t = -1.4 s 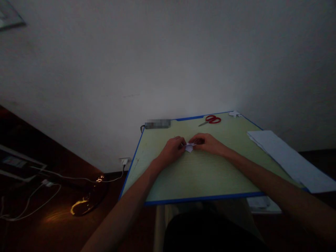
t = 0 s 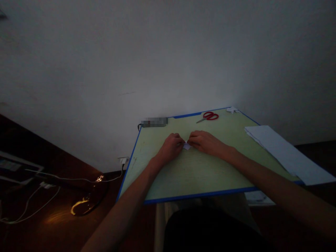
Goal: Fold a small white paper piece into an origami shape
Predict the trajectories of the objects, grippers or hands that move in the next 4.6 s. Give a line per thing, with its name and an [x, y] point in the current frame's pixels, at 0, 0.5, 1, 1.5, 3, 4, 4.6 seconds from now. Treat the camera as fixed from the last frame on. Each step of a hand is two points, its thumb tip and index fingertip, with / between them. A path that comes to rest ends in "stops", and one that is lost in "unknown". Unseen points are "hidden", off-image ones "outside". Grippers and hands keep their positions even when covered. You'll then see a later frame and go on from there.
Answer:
small folded white paper: [187, 146] [187, 145] [187, 145] [186, 145] [184, 136] [185, 129] [186, 128]
left hand: [182, 145]/[186, 146] [181, 144]/[185, 144] [182, 142]/[184, 142] [183, 141]/[182, 141] [185, 134]/[183, 133] [184, 130]/[184, 128] [186, 131]/[186, 128]
right hand: [191, 144]/[188, 145] [191, 142]/[189, 144] [188, 140]/[186, 141] [188, 140]/[187, 141] [184, 136]/[184, 134] [187, 129]/[186, 129] [189, 130]/[186, 127]

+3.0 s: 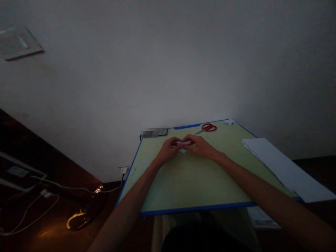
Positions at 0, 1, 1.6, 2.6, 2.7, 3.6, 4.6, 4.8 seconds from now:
small folded white paper: [183, 146] [183, 140] stops
right hand: [182, 147]/[183, 144] [185, 140]/[185, 140] [187, 141]/[184, 138] [186, 140]/[188, 142] [187, 140]/[188, 142] [188, 139]/[188, 141] [187, 141]/[181, 137] [187, 140]/[183, 137]

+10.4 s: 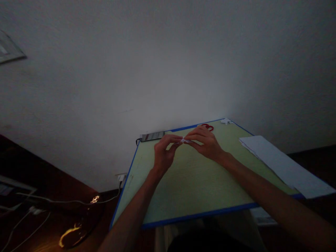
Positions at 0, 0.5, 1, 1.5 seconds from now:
small folded white paper: [184, 141] [183, 138] [183, 135] [181, 135]
left hand: [183, 143]/[182, 143] [183, 143]/[183, 141] [178, 141]/[178, 134] [180, 139]/[175, 133]
right hand: [186, 143]/[184, 141] [189, 142]/[184, 143] [191, 139]/[185, 140] [188, 135]/[186, 131]

